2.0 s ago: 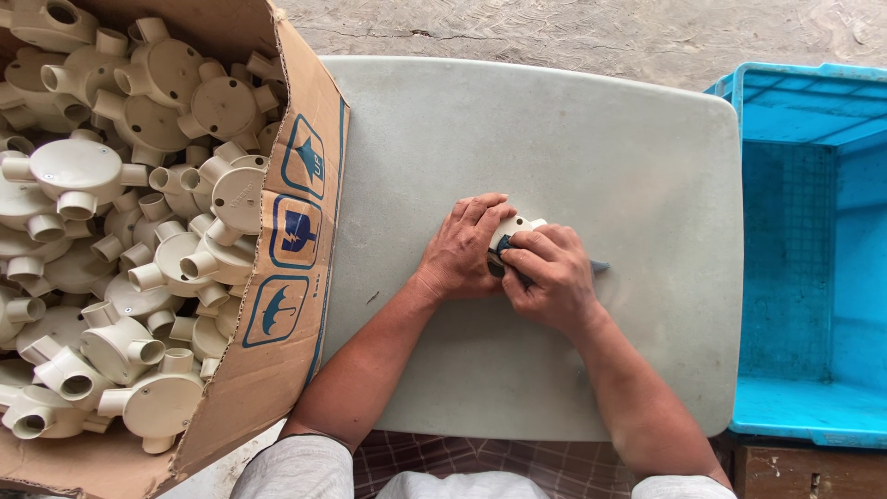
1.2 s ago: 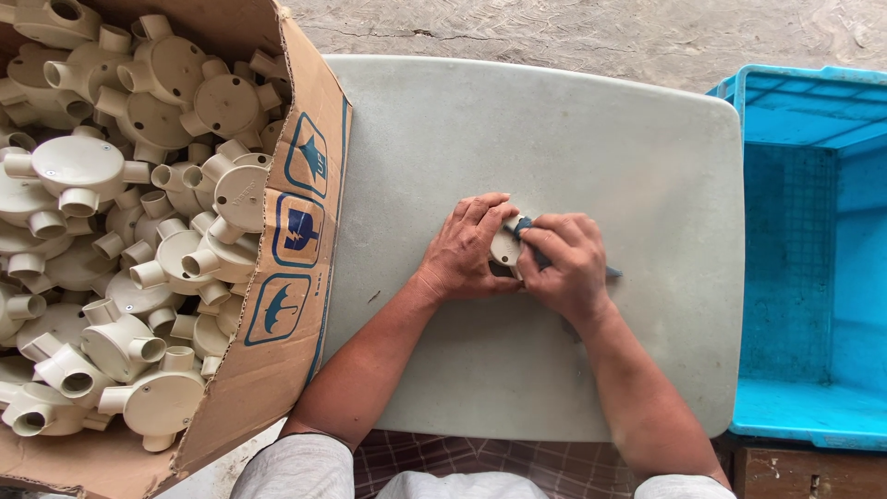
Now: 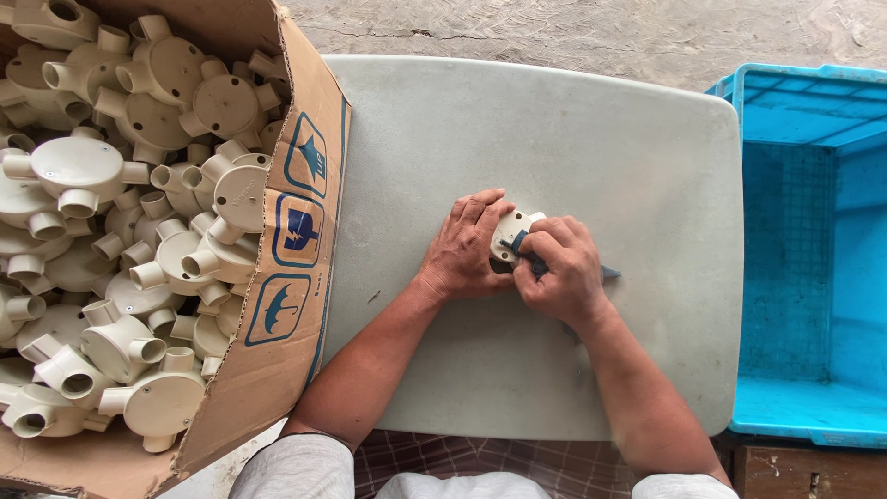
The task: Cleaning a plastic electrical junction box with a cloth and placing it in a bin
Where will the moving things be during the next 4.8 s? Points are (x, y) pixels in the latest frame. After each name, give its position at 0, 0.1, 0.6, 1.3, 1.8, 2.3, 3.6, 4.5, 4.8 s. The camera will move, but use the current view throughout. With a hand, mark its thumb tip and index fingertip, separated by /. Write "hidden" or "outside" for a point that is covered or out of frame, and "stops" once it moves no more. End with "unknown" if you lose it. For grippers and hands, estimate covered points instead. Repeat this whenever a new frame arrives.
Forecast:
white round plastic junction box: (510, 234) (511, 233) (505, 225) (503, 223) (501, 215) (506, 221) (511, 240) (510, 232) (510, 233)
dark blue-grey cloth: (538, 256) (538, 259) (544, 257) (556, 252) (551, 247) (557, 244) (546, 254) (555, 262) (555, 265)
left hand: (513, 275)/(511, 209) (512, 275)/(510, 208) (523, 265)/(497, 203) (529, 271)/(498, 202) (530, 264)/(499, 185) (509, 254)/(528, 199) (521, 278)/(514, 215) (525, 276)/(511, 207) (523, 276)/(513, 206)
right hand: (525, 258)/(523, 253) (523, 265)/(521, 261) (526, 253)/(528, 250) (538, 236)/(541, 239) (522, 252)/(543, 217) (538, 230)/(547, 214) (520, 242)/(533, 232) (527, 251)/(530, 251) (530, 260)/(533, 258)

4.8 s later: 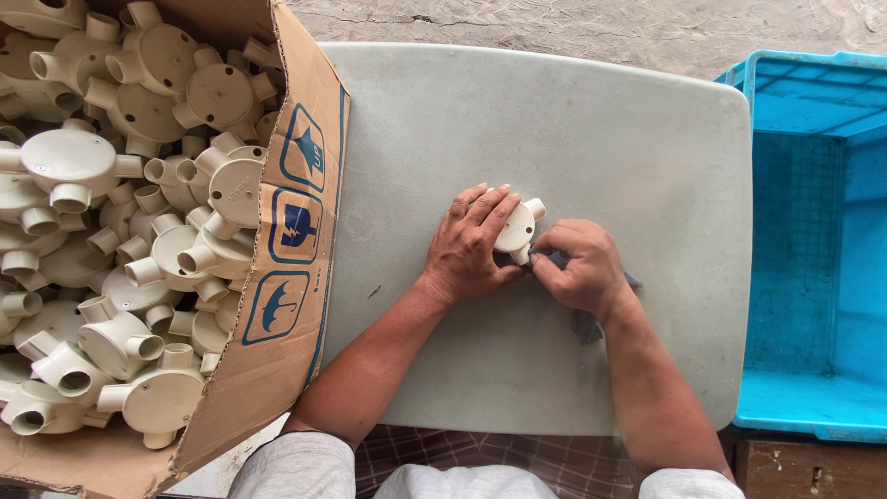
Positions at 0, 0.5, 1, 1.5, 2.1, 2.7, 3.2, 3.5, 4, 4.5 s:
white round plastic junction box: (513, 227) (515, 213) (505, 212) (508, 214) (508, 217) (512, 210) (506, 209) (501, 215) (504, 216) (510, 219)
dark blue-grey cloth: (559, 261) (561, 252) (554, 245) (562, 252) (556, 258) (558, 249) (588, 249) (566, 250) stops
left hand: (526, 271)/(517, 199) (515, 263)/(513, 188) (503, 258)/(517, 194) (521, 258)/(508, 198) (515, 266)/(510, 195) (497, 250)/(517, 193) (495, 245)/(509, 189) (507, 247)/(495, 199) (506, 264)/(502, 194) (518, 264)/(505, 198)
right hand: (533, 255)/(537, 253) (538, 240)/(541, 236) (532, 237)/(535, 216) (535, 234)/(533, 216) (530, 255)/(526, 251) (535, 233)/(532, 221) (510, 261)/(503, 256) (524, 245)/(522, 230) (530, 240)/(527, 231) (543, 239)/(538, 234)

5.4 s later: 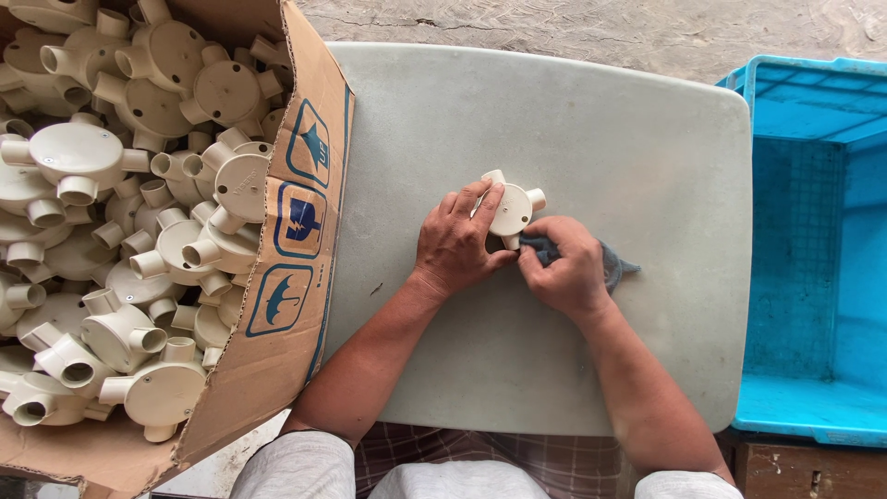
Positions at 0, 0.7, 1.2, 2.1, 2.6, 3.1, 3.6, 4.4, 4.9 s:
left hand: (524, 259)/(499, 186) (517, 260)/(504, 187) (511, 259)/(519, 197) (500, 249)/(498, 206) (506, 266)/(519, 206) (514, 264)/(521, 204) (519, 256)/(507, 191) (509, 250)/(514, 195) (497, 271)/(514, 203)
right hand: (525, 247)/(525, 235) (531, 239)/(531, 232) (521, 246)/(521, 237) (522, 252)/(521, 244) (535, 244)/(541, 233) (542, 238)/(543, 233) (532, 256)/(529, 249) (518, 244)/(518, 230) (523, 242)/(525, 221)

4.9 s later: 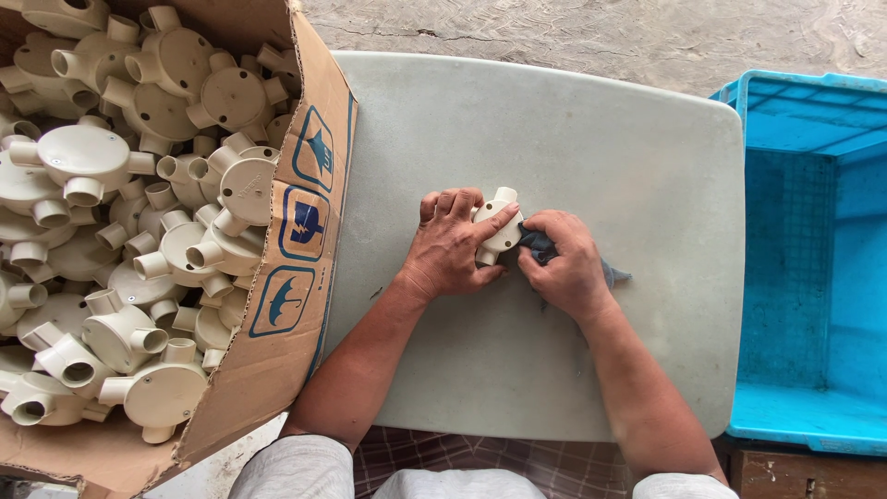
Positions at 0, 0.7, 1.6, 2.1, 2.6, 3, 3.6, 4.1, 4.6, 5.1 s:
dark blue-grey cloth: (543, 248) (546, 253) (552, 252) (555, 258) (554, 265) (546, 252) (551, 257) (567, 259) (567, 271) (567, 267)
left hand: (495, 276)/(513, 209) (494, 279)/(519, 215) (513, 284)/(510, 204) (523, 269)/(508, 200) (509, 275)/(510, 200) (507, 272)/(510, 199) (499, 279)/(502, 201) (504, 279)/(493, 203) (501, 267)/(487, 197) (505, 263)/(489, 195)
right hand: (522, 248)/(524, 228) (524, 247)/(522, 241) (532, 242)/(528, 233) (533, 261)/(527, 251) (527, 264)/(522, 258) (524, 242)/(524, 223) (526, 251)/(521, 234) (525, 242)/(520, 225) (523, 269)/(511, 258) (517, 250)/(510, 238)

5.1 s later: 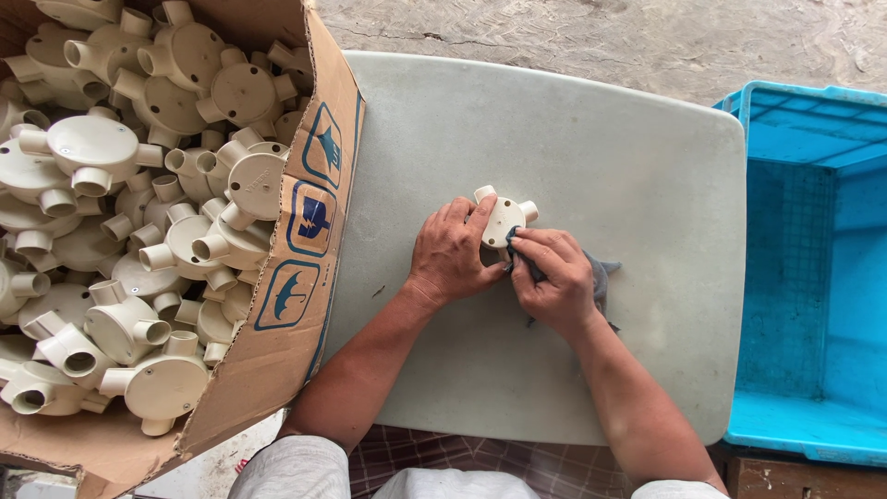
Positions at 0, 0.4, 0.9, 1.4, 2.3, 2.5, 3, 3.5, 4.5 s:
white round plastic junction box: (503, 223) (497, 217) (515, 233) (501, 232) (504, 241) (503, 242) (502, 244) (502, 236) (499, 248)
dark blue-grey cloth: (568, 273) (568, 272) (548, 266) (574, 269) (577, 274) (579, 281) (574, 277) stops
left hand: (506, 268)/(492, 200) (510, 259)/(486, 198) (505, 242)/(515, 209) (494, 270)/(479, 188) (496, 273)/(500, 218) (494, 273)/(499, 220) (497, 287)/(510, 210) (506, 285)/(501, 213) (498, 303)/(514, 214)
right hand: (518, 255)/(512, 243) (531, 242)/(523, 238) (533, 248)/(530, 237) (521, 274)/(501, 255) (515, 276)/(498, 261) (508, 287)/(492, 275) (516, 262)/(512, 249) (508, 265)/(503, 250) (513, 252)/(514, 237)

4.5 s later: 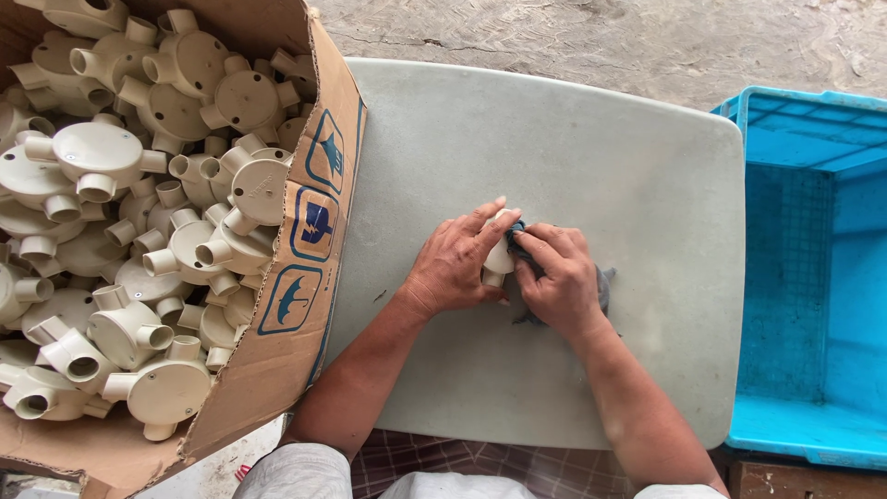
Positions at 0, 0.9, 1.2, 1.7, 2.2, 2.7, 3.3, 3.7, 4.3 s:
dark blue-grey cloth: (568, 279) (561, 286) (562, 297) (562, 300) (555, 296) (569, 303) stops
left hand: (500, 304)/(516, 215) (478, 295)/(498, 228) (490, 307)/(504, 226) (505, 285)/(504, 206) (483, 296)/(513, 224) (503, 290)/(511, 224) (507, 280)/(508, 215) (512, 268)/(507, 193) (490, 297)/(507, 220)
right hand: (514, 253)/(515, 238) (512, 261)/(515, 248) (499, 269)/(504, 256) (503, 268)/(501, 252) (528, 260)/(520, 243) (511, 273)/(511, 259) (516, 266)/(513, 250) (508, 267)/(507, 251) (525, 252)/(523, 238)

